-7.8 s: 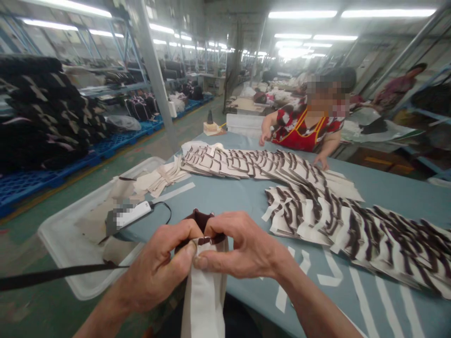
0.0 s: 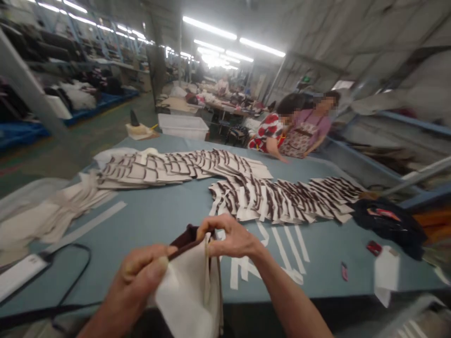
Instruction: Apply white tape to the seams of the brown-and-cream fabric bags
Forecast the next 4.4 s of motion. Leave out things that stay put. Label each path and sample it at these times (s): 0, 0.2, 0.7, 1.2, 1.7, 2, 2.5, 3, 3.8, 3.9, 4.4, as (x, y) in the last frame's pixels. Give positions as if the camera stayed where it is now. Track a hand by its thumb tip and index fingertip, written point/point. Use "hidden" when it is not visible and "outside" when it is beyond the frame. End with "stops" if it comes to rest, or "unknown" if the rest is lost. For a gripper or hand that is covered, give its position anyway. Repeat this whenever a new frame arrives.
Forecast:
brown-and-cream fabric bag: (194, 286) (178, 284) (161, 260) (162, 253) (153, 268) (157, 271) (151, 282) (140, 302) (137, 320) (137, 318) (123, 311)
left hand: (160, 261)/(157, 293) (151, 240)/(149, 265) (136, 223)/(117, 246) (130, 244)/(128, 249) (152, 252)/(150, 258) (145, 251)/(151, 256) (149, 258)/(150, 272) (136, 276)/(138, 291) (142, 295)/(129, 313) (139, 294)/(129, 311) (124, 280)/(126, 291)
right hand: (189, 264)/(192, 250) (190, 262)/(190, 243) (176, 221)/(188, 221) (165, 239)/(171, 240) (152, 252)/(162, 254) (152, 253)/(163, 255) (154, 263)/(162, 262) (140, 289)/(151, 279) (134, 299)/(149, 291) (139, 293)/(148, 289) (146, 264)/(140, 281)

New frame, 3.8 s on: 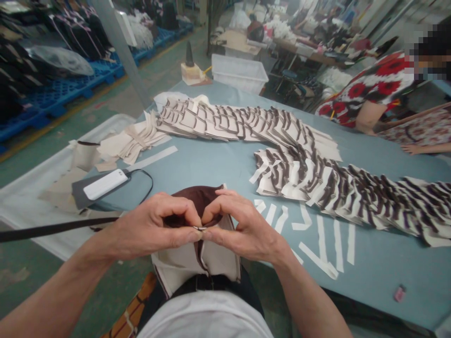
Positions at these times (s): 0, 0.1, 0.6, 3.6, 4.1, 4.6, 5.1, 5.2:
brown-and-cream fabric bag: (197, 250) (197, 248) (187, 238) hidden hidden (251, 228) (241, 248) (237, 248)
left hand: (202, 230)/(189, 239) (199, 228)/(190, 238) (186, 211)/(188, 222) unknown
right hand: (196, 232)/(207, 229) (200, 228)/(207, 228) (206, 205)/(201, 218) unknown

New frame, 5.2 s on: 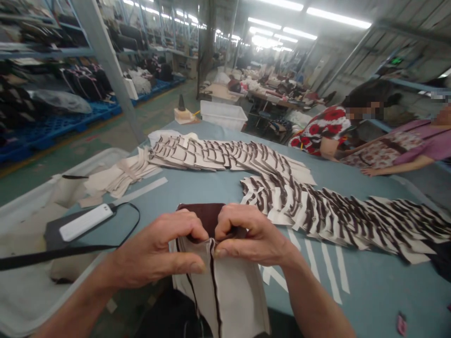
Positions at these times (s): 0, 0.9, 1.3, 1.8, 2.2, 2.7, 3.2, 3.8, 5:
brown-and-cream fabric bag: (217, 277) (199, 263) (196, 264) (201, 264) (202, 261) (200, 267) (195, 265) (211, 266) (205, 270)
left hand: (208, 265)/(195, 255) (195, 236)/(185, 248) (194, 229)/(182, 248) (194, 243)/(183, 252) (191, 236)/(182, 249) (187, 240)/(177, 252) (182, 230)/(178, 241) (187, 225)/(193, 234) (187, 231)/(185, 245)
right hand: (205, 258)/(223, 250) (190, 246)/(204, 239) (196, 237)/(206, 240) (197, 239)/(204, 243) (201, 229)/(202, 237) (204, 227)/(200, 237) (193, 226)/(191, 230) (204, 234)/(210, 234) (208, 233)/(202, 241)

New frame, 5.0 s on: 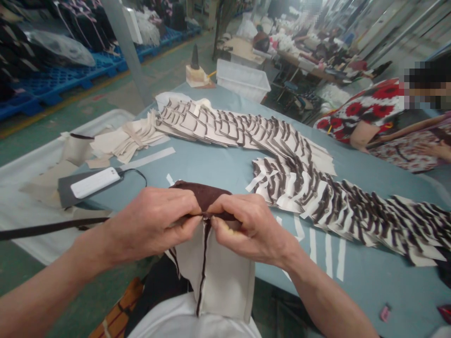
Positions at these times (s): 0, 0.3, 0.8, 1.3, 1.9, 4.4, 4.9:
brown-and-cream fabric bag: (214, 258) (211, 262) (198, 270) (192, 263) (201, 262) (188, 206) (197, 206)
left hand: (194, 212)/(191, 227) (200, 216)/(191, 235) (201, 234)/(173, 254) (175, 218)/(155, 239) (204, 226)/(190, 226) unknown
right hand: (219, 218)/(211, 225) (213, 221)/(211, 231) (202, 237)/(209, 240) (214, 238)/(235, 224) (184, 252)/(220, 224) (183, 212)/(185, 208) (251, 231)/(254, 234)

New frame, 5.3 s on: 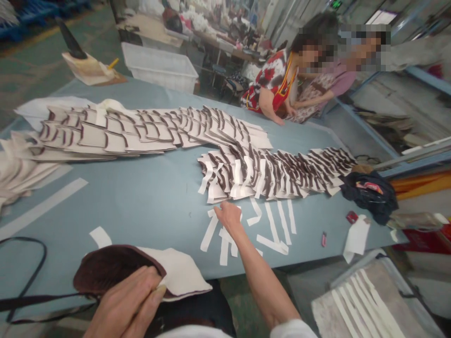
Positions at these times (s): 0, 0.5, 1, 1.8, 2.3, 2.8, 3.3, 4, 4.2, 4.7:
brown-and-cream fabric bag: (116, 276) (133, 266) (131, 272) outside outside outside outside outside outside outside
white tape strip: hidden (213, 216) (178, 218) (104, 286) outside outside outside outside outside outside
right hand: (216, 210)/(221, 206) (210, 214)/(215, 209) (175, 212)/(184, 222) (126, 266)/(109, 289) outside outside outside outside outside outside/(69, 328)

